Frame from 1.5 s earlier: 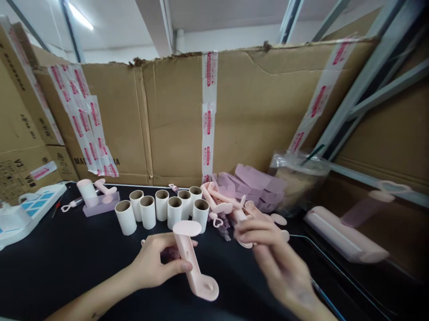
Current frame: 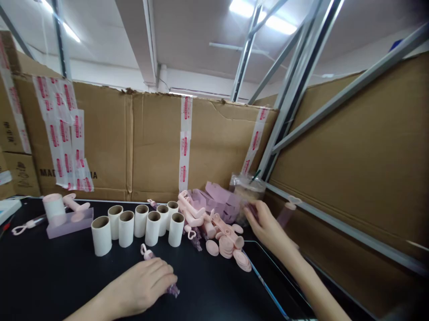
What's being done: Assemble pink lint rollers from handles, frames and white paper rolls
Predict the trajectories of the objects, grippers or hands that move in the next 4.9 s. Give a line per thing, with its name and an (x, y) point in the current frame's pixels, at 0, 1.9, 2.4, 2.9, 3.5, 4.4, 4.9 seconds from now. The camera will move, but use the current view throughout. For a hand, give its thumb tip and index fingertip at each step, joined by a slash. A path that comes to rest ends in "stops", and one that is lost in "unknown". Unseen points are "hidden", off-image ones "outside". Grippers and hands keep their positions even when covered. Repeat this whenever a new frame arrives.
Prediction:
purple handle with heart loop: (163, 277) (152, 261) stops
left hand: (167, 282)/(178, 276) (160, 270)/(168, 256) stops
right hand: (247, 208)/(244, 206) (260, 277)/(277, 265) unknown

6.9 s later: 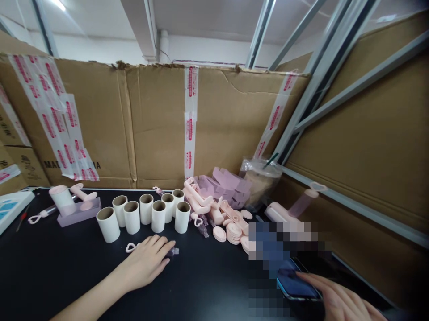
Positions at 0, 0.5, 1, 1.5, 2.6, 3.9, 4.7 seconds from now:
pink roller frame: (196, 193) (196, 193) (196, 193) (196, 193) (196, 193) (194, 191) (191, 236)
purple handle with heart loop: (159, 251) (159, 251) (159, 251) (159, 251) (161, 250) (152, 236) (163, 240)
left hand: (167, 257)/(176, 244) (167, 257)/(175, 244) (167, 257)/(176, 244) (167, 257)/(175, 244) (167, 254)/(172, 237) (161, 241)/(162, 230) (164, 244)/(165, 232)

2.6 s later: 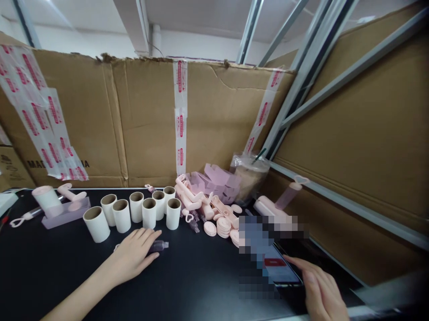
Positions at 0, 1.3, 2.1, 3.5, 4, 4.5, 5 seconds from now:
pink roller frame: (188, 190) (184, 187) (179, 231) (172, 242) (178, 243) (178, 263) (173, 277)
purple handle with heart loop: (151, 246) (138, 235) (149, 237) (147, 247) (150, 248) (151, 262) (141, 279)
left hand: (157, 250)/(162, 233) (150, 237)/(152, 227) (153, 240)/(154, 228) (157, 250)/(159, 241) (158, 252)/(162, 241) (156, 258)/(158, 256) (154, 241)/(153, 227)
right hand: (302, 272)/(285, 260) (184, 190)/(187, 192) (179, 240)/(178, 218) (170, 254)/(170, 234) (191, 225)/(179, 218) (214, 204)/(211, 201) (219, 217)/(217, 218)

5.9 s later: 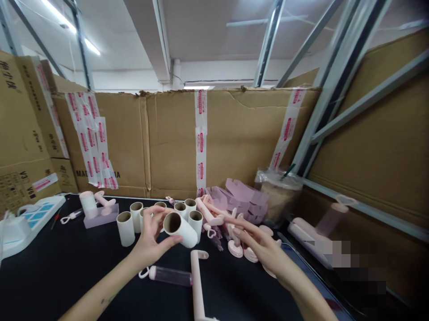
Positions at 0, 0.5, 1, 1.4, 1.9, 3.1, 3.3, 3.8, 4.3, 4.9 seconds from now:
white paper roll: (180, 229) (183, 246) (186, 246) (171, 229) (179, 226) (187, 230) (188, 233) stops
pink round end cap: (231, 228) (195, 241) (190, 248) (170, 220) (159, 217) (166, 227) stops
pink round end cap: hidden hidden hidden hidden hidden (211, 232) (210, 234) (208, 235) (208, 237) (207, 241)
left hand: (177, 234)/(163, 213) (193, 258)/(188, 234) (192, 258)/(197, 240) (174, 229)/(171, 217) (164, 214)/(164, 201) (170, 221)/(175, 216) (172, 222)/(176, 218) (171, 222)/(175, 219) (172, 221)/(174, 217) (173, 222)/(172, 212)
right hand: (234, 227)/(225, 220) (201, 252)/(200, 242) (200, 254)/(194, 246) (214, 236)/(207, 223) (247, 243)/(238, 235) (212, 242)/(218, 236) (211, 242)/(217, 239) (208, 246)/(210, 239) (210, 246)/(209, 241) (207, 251)/(206, 244)

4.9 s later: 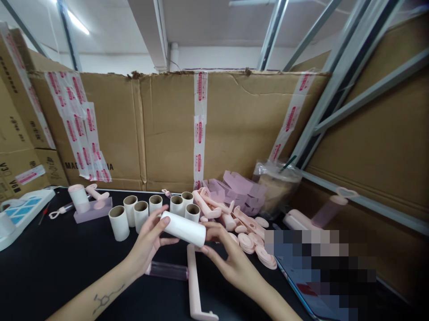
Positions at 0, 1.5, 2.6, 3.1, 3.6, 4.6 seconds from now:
pink roller frame: (194, 282) (194, 247) (194, 249) (198, 251) (197, 261) (188, 255)
purple handle with heart loop: (167, 270) (172, 274) (183, 283) (187, 286) (188, 290) (178, 288)
white paper roll: (184, 229) (217, 220) (200, 229) (204, 227) (200, 239) (187, 238)
pink round end cap: (163, 221) (192, 212) (177, 227) (181, 216) (176, 237) hidden
left hand: (169, 217)/(167, 206) (193, 273)/(188, 229) (200, 286)/(198, 252) (183, 236)/(183, 232) (191, 249)/(177, 240) (181, 231)/(177, 228)
right hand: (205, 246)/(203, 240) (240, 222)/(228, 213) (222, 221)/(211, 220) (221, 226)/(215, 220) (222, 229)/(211, 226) unknown

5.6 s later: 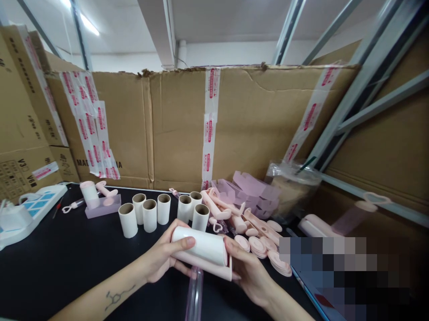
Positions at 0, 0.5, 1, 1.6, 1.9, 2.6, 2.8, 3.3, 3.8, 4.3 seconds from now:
pink roller frame: (201, 264) (202, 265) (199, 264) (202, 249) (202, 232) (202, 242) (201, 243) (200, 239) (198, 240) (201, 246)
purple handle with heart loop: (194, 296) (195, 299) (190, 299) (195, 286) (187, 243) (181, 242) (181, 243) (180, 238) (175, 236) (179, 241)
white paper roll: (200, 246) (200, 247) (197, 245) (205, 234) (211, 222) (214, 237) (214, 238) (212, 234) (211, 239) (216, 247)
translucent purple roller cover: (251, 184) (251, 184) (251, 184) (251, 184) (251, 184) (252, 185) (251, 183) (265, 180) (244, 240) (226, 249)
left hand: (193, 238)/(189, 234) (193, 238)/(189, 235) (192, 238)/(186, 234) (194, 241)/(187, 222) (191, 254)/(189, 241) (188, 248)/(187, 238) (187, 249)/(186, 238) (186, 245)/(185, 235) (184, 241)/(188, 230) (187, 245)/(192, 233)
right hand: (221, 239)/(219, 248) (221, 238)/(215, 243) (220, 236)/(220, 254) (218, 239)/(214, 224) (224, 236)/(222, 219) (248, 184)/(270, 183) (247, 184)/(270, 183) (258, 177)/(278, 168) (242, 209)/(232, 202) (226, 221)/(218, 213)

